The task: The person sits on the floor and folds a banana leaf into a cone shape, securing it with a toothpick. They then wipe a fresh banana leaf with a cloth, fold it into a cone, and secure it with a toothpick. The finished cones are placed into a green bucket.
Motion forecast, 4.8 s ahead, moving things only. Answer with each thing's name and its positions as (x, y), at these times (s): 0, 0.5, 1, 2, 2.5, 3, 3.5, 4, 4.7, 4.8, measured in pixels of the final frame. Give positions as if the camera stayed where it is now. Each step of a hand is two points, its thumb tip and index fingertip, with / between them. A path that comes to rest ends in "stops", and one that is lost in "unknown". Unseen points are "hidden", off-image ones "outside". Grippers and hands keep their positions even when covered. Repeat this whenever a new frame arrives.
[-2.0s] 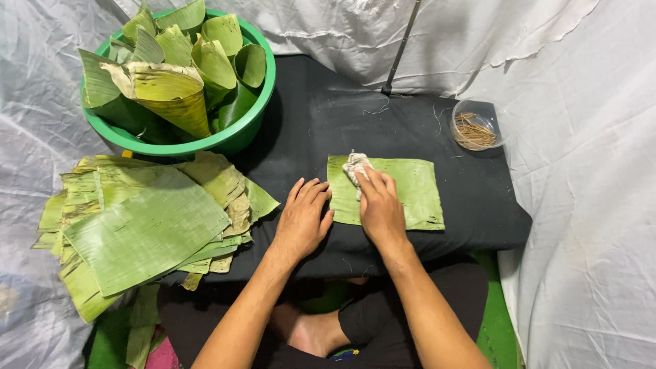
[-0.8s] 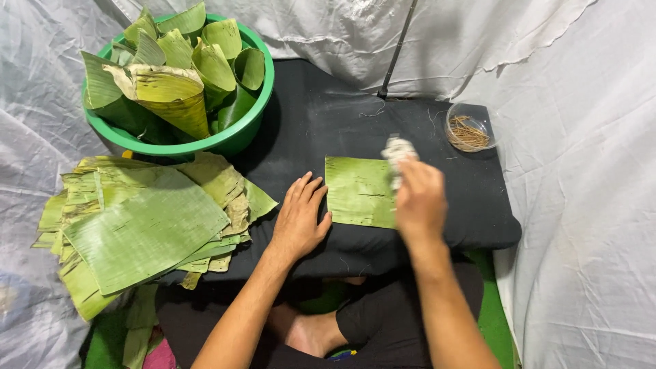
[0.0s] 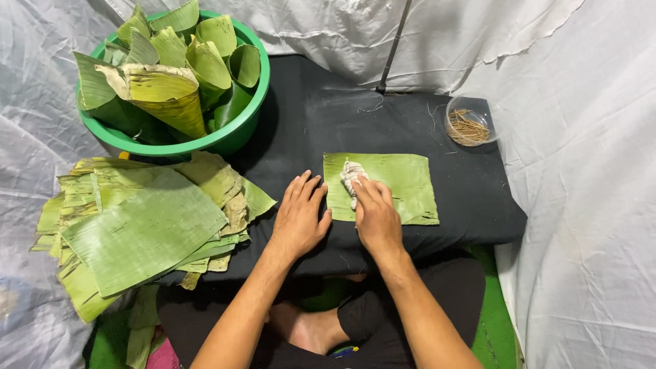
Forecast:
white checkered cloth: (353, 176) (405, 176) (439, 173) (359, 191) (410, 188) (448, 188) (338, 196) (356, 202) (424, 205) (430, 204)
right hand: (358, 201)/(352, 183) (409, 200)/(403, 184) (443, 196)/(439, 182) (367, 214)/(358, 198) (412, 212)/(408, 196) (448, 209)/(446, 195) (349, 222)/(339, 201) (361, 228)/(354, 209) (425, 230)/(420, 213) (431, 229)/(426, 213)

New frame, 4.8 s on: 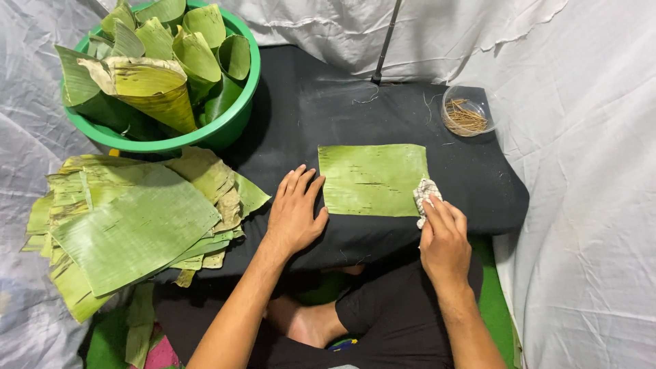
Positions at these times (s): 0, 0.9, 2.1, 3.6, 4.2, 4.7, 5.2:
white checkered cloth: (426, 195) (460, 169) (469, 195) (334, 143) (356, 146) (400, 144) (415, 141)
rectangular banana leaf piece: (373, 180) (373, 180) (391, 118) (361, 182) stops
left hand: (324, 211)/(320, 178) (326, 210)/(318, 177) (316, 127)/(320, 124) (326, 199)/(328, 183) (324, 201)/(327, 187) stops
right hand: (427, 220)/(423, 204) (457, 186)/(459, 175) (448, 128)/(446, 119) (349, 169)/(335, 152) (366, 174)/(355, 156) (406, 170)/(398, 152) (423, 164)/(414, 148)

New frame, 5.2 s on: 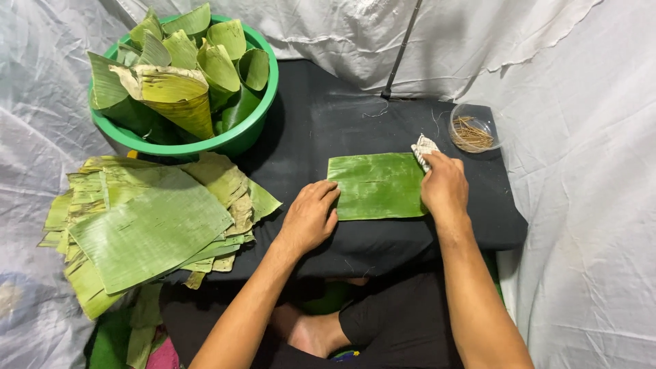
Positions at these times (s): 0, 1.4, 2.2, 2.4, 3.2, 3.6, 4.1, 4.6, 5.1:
white checkered cloth: (424, 151) (400, 162) (427, 148) (344, 164) (369, 176) (416, 172) (435, 167) (326, 181) (354, 179)
left hand: (333, 210)/(337, 191) (330, 214)/(332, 199) (331, 212)/(330, 202) (331, 212)/(330, 203) (332, 215)/(331, 208) stops
right hand: (431, 174)/(423, 158) (405, 189)/(396, 172) (435, 177)/(424, 159) (362, 191)/(347, 175) (379, 203)/(368, 188) (424, 200)/(415, 185) (445, 193)/(434, 175) (336, 212)/(328, 191) (362, 209)/(355, 190)

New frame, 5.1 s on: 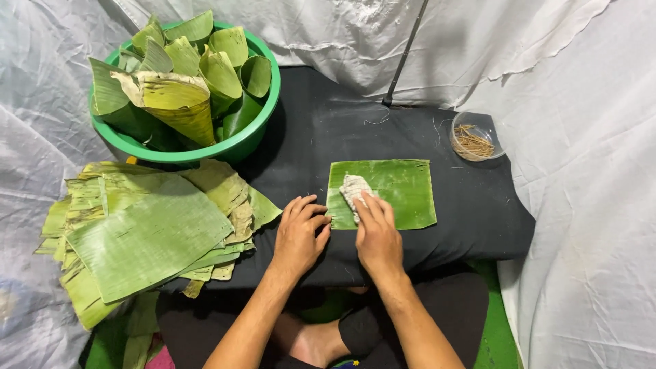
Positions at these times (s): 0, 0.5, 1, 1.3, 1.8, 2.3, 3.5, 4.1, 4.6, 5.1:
white checkered cloth: (355, 191) (418, 187) (449, 183) (398, 185) (363, 203) (416, 201) (360, 207) (463, 206) (467, 207) (510, 207)
left hand: (328, 225)/(329, 221) (329, 226)/(329, 221) (330, 227)/(331, 221) (331, 226)/(332, 221) (333, 227)/(333, 223) (331, 227)/(332, 222) (330, 194)/(339, 169) (339, 193)/(339, 169) stops
right hand: (362, 220)/(355, 201) (420, 218)/(413, 199) (436, 213)/(429, 192) (378, 215)/(364, 196) (352, 230)/(344, 212) (398, 226)/(391, 208) (344, 229)/(335, 213) (429, 224)/(422, 207) (433, 222)/(426, 207) (472, 219)/(468, 204)

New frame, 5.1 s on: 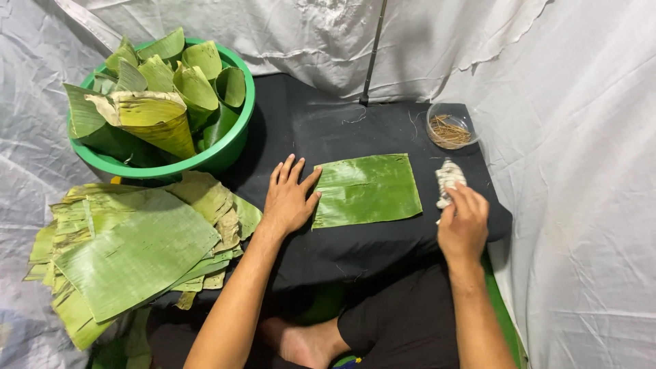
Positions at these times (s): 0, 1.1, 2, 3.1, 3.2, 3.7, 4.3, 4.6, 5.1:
white checkered cloth: (449, 180) (479, 197) stops
rectangular banana leaf piece: (366, 191) (362, 176) (369, 190) (364, 181) (362, 177) (359, 194) (362, 202) stops
left hand: (318, 195)/(319, 171) (313, 160)/(312, 156) (327, 223)/(326, 222) (328, 200)/(319, 186) (331, 189)/(305, 174) (332, 181)/(324, 163) (335, 198)/(359, 169) (333, 204)/(359, 170) (334, 176)/(345, 174)
right hand: (450, 204)/(445, 190) (408, 145)/(405, 140) (428, 219)/(423, 216) (352, 142)/(348, 139) (364, 136)/(360, 130) (392, 170)/(393, 164) (393, 160)/(396, 160) (373, 178)/(371, 171) (370, 181)/(368, 172)

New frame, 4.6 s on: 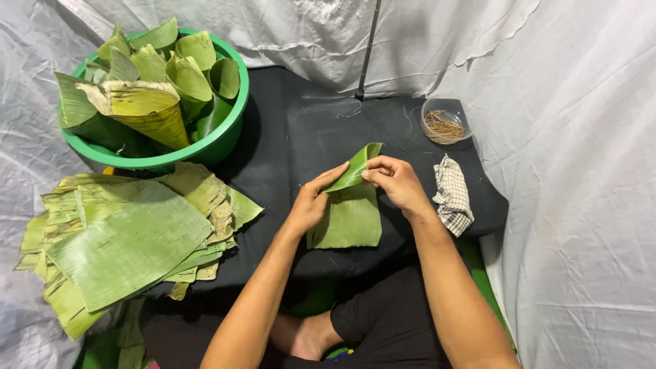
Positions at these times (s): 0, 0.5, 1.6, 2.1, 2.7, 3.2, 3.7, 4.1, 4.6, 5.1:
rectangular banana leaf piece: (347, 200) (347, 200) (368, 188) (360, 180) (368, 162) (346, 166) (346, 177) (352, 186) (377, 182) (404, 149)
left hand: (324, 200)/(350, 166) (326, 172)/(337, 171) (343, 195)/(344, 169) (336, 184)/(335, 165) (347, 187)/(342, 175) (354, 198)/(342, 197) (350, 191)/(342, 176) (360, 196)/(354, 190) (393, 194)/(381, 185) (419, 156)/(406, 149)
right hand: (365, 175)/(362, 168) (361, 177)/(359, 169) (386, 192)/(386, 171) (395, 163)/(383, 158) (358, 194)/(361, 179) (358, 194)/(360, 180) (365, 195)/(367, 179) (364, 206)/(370, 184) (385, 208)/(395, 182) (463, 141)/(464, 135)

